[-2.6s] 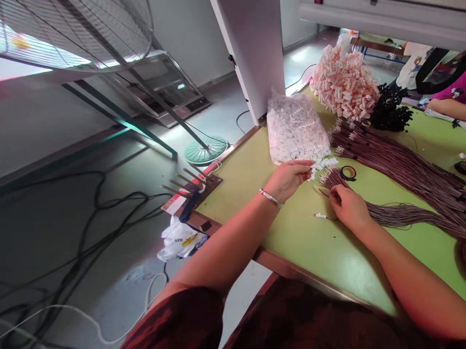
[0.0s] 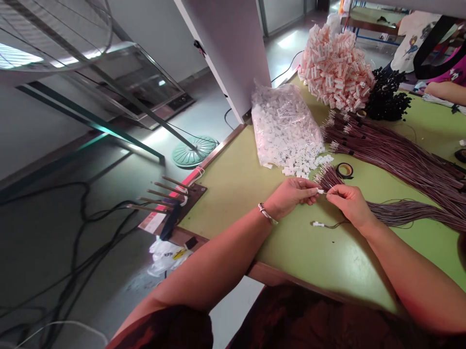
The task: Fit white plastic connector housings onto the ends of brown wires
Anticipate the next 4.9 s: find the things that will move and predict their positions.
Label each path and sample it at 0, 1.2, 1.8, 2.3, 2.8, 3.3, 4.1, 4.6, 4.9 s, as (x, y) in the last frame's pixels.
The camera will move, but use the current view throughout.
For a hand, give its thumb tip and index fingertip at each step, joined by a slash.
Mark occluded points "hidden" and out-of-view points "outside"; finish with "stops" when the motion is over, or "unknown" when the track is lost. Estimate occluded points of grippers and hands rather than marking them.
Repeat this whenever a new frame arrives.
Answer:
left hand: (321, 191)/(321, 190) (322, 194)/(321, 194) (319, 195)/(319, 194) (324, 196)/(322, 195) (323, 193)/(321, 192) (318, 190)/(317, 198) (320, 194)/(324, 194) (320, 195)/(323, 193) (318, 195)/(323, 190)
right hand: (327, 197)/(329, 203) (326, 194)/(328, 199) (326, 196)/(329, 201) (326, 194)/(328, 199) (325, 194)/(327, 199) (327, 194)/(325, 194) (328, 193)/(326, 197) stops

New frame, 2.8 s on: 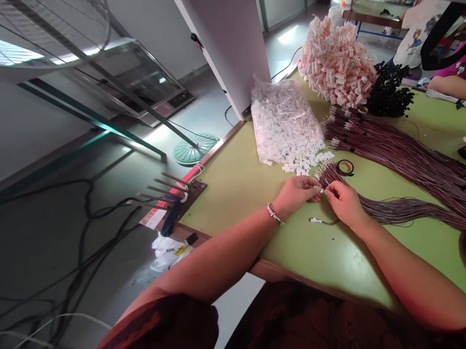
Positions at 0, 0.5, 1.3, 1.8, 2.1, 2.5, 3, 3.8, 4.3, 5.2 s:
white connector housing: (320, 190) (320, 189) (320, 189) (318, 189) (318, 188) (319, 191) (305, 221) (304, 226) stops
white connector housing: hidden hidden hidden hidden hidden hidden hidden (301, 176) (317, 186) (324, 190)
brown wire: (328, 192) (329, 190) (330, 190) (331, 187) (330, 187) (332, 190) (324, 227) (335, 223) stops
left hand: (323, 190)/(321, 190) (318, 187)/(317, 196) (320, 192)/(324, 192) (320, 193)/(323, 190) (318, 192)/(324, 187) (322, 194)/(325, 193) (299, 212)/(305, 211) (300, 176)/(302, 175) (319, 184)/(317, 185) (325, 194)/(325, 194)

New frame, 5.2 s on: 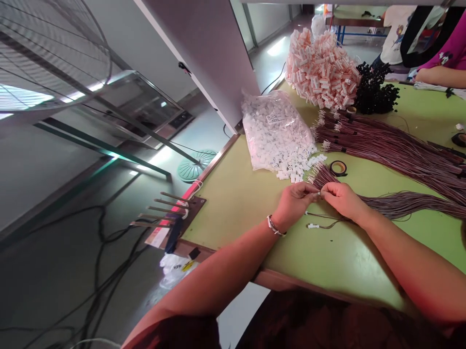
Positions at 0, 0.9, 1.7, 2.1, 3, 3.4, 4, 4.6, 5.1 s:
white connector housing: (317, 193) (309, 218) (304, 221) stops
white connector housing: hidden hidden (295, 180) (294, 178) (307, 186) (313, 190) (316, 194) stops
brown wire: (325, 194) (329, 226) (325, 227) stops
left hand: (318, 196)/(318, 196) (314, 222)/(316, 224) (294, 182)/(297, 180) (293, 182)/(295, 180) (308, 185)/(307, 184) (311, 188)/(311, 190) (314, 194)/(318, 193) stops
right hand: (320, 194)/(322, 201) (323, 192)/(323, 194) (321, 191)/(320, 186) (318, 194)/(321, 198) (322, 192)/(326, 195) (321, 193)/(328, 198) stops

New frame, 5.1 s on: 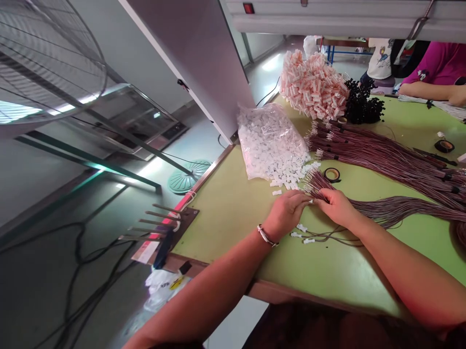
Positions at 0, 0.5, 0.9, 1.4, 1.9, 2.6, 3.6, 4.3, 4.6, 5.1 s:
white connector housing: (310, 202) (311, 202) (312, 198) (310, 200) (307, 198) (301, 212) stops
white connector housing: hidden hidden hidden hidden hidden (275, 190) (293, 197) (300, 200) (303, 201) (304, 202)
brown wire: (319, 201) (320, 201) (321, 199) (319, 200) (317, 199) (312, 215) stops
left hand: (307, 201)/(313, 202) (309, 201)/(314, 203) (310, 200)/(313, 201) (310, 201)/(313, 204) (304, 200)/(308, 201) (275, 190)/(276, 190) (298, 190)/(296, 197) (305, 199)/(303, 199) stops
right hand: (314, 200)/(322, 206) (312, 200)/(319, 206) (314, 197)/(323, 203) (314, 199)/(323, 206) (316, 194)/(320, 203) (307, 204)/(309, 204) (310, 198)/(313, 203) (313, 199)/(316, 202) (311, 199)/(313, 203) (313, 203)/(315, 210)

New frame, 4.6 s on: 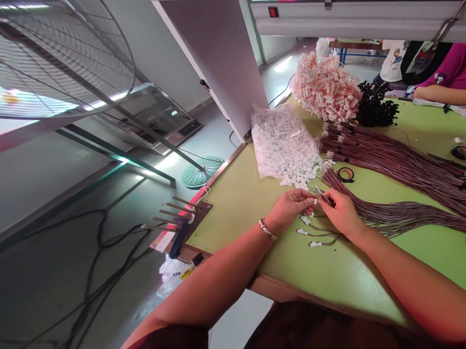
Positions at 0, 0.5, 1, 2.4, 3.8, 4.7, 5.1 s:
white connector housing: (315, 202) (316, 203) (310, 214) stops
brown wire: (323, 201) (324, 203) (326, 217) stops
left hand: (319, 201)/(315, 200) (319, 201)/(314, 202) (311, 209)/(311, 211) (312, 196)/(309, 193) (318, 204)/(318, 203) stops
right hand: (321, 200)/(323, 205) (323, 204)/(324, 211) (326, 194)/(323, 194) (324, 197)/(334, 204) (321, 201)/(324, 206) stops

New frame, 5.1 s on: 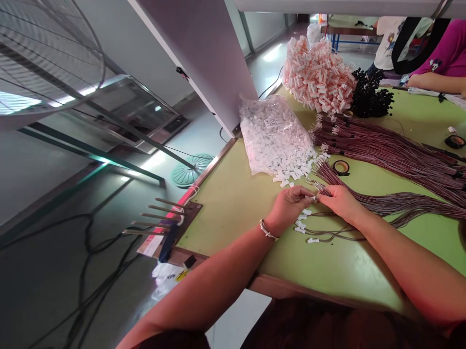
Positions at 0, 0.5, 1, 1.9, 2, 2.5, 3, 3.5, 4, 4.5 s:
white connector housing: (312, 198) (311, 196) (314, 199) (308, 203) (303, 211) (305, 216) stops
white connector housing: hidden hidden hidden hidden (291, 186) (292, 185) (301, 191) (307, 193) (306, 194) (313, 193)
brown wire: (321, 198) (320, 197) (322, 199) (319, 203) (319, 214) (323, 217) stops
left hand: (317, 201)/(314, 199) (315, 200)/(311, 198) (316, 203)/(315, 201) (312, 206)/(310, 205) (309, 217)/(308, 215) (296, 186)/(291, 186) (308, 192)/(303, 190) (308, 192)/(307, 191) (310, 198)/(311, 190) (314, 195)/(314, 185)

